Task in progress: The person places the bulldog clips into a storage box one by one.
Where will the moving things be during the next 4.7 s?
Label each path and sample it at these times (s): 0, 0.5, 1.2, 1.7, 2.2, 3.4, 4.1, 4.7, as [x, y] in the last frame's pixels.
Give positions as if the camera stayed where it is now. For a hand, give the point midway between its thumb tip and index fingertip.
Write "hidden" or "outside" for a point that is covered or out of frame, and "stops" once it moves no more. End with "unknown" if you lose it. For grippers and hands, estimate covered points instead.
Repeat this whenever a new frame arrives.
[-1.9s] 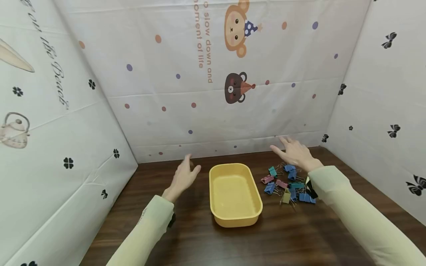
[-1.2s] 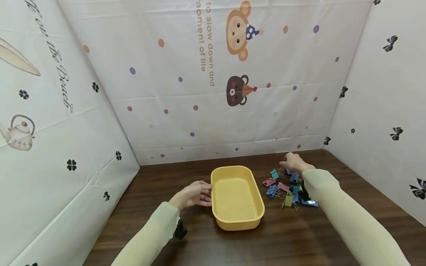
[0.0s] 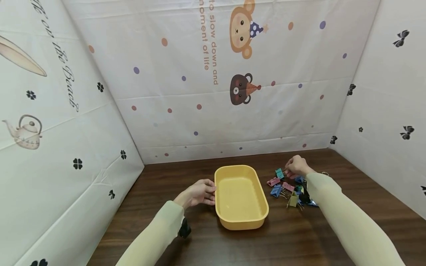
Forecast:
teal binder clip: [280, 174] [275, 168] [257, 163] [247, 168] [239, 174] [232, 192] stops
right hand: [289, 168] [285, 161] [266, 157] [254, 159] [244, 165] [234, 182] [264, 164] [272, 182]

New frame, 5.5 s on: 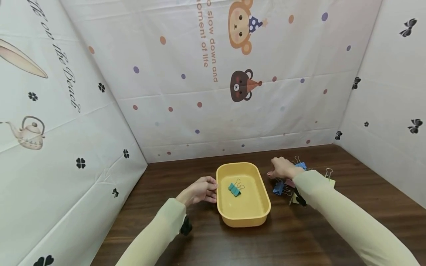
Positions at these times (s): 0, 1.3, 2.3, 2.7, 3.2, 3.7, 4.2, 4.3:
pink binder clip: [272, 176] [246, 165] [244, 180] [243, 186] stops
right hand: [274, 174] [247, 167] [244, 181] [253, 166] [291, 158] [298, 160] [292, 162] [291, 163]

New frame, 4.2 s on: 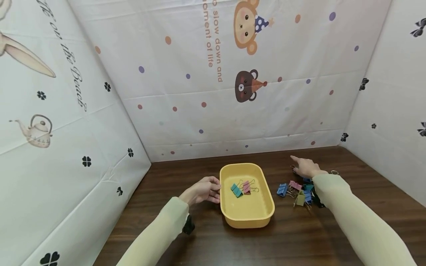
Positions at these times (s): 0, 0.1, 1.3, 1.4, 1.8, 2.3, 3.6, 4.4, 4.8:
blue binder clip: hidden hidden hidden hidden [274, 158] [259, 159] [245, 181] [251, 198] [251, 198]
right hand: [296, 163] [295, 165] [286, 162] [284, 161] [272, 157] [255, 158] [239, 184] [264, 163] [305, 163]

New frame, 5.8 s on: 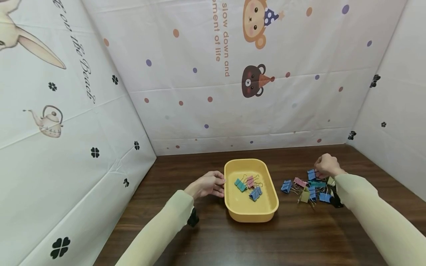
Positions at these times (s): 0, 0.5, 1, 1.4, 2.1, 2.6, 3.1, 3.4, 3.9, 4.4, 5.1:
blue binder clip: [311, 174] [308, 173] [295, 167] [282, 161] [262, 162] [249, 170] [244, 177] [242, 195] stops
right hand: [319, 167] [316, 166] [303, 160] [290, 154] [267, 153] [252, 161] [245, 168] [248, 165] [285, 159] [294, 180] [296, 176]

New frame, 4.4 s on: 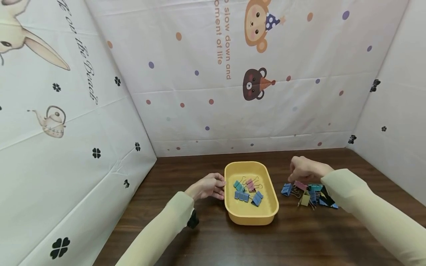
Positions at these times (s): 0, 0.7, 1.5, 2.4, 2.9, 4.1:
blue binder clip: [287, 190] [285, 188] [284, 186] [277, 172] [264, 171] [251, 194]
right hand: [295, 182] [296, 179] [292, 176] [285, 163] [269, 162] [276, 162]

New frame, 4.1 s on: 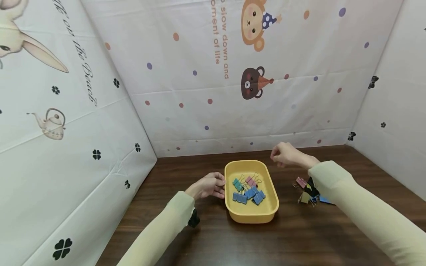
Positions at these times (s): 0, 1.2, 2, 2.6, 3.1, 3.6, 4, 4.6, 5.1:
pink binder clip: [302, 182] [301, 183] [300, 183] [291, 174] [272, 164] [256, 167] [251, 184] stops
right hand: [275, 160] [301, 184] [302, 181] [292, 171] [274, 163] [257, 166] [250, 169] [302, 153] [332, 162]

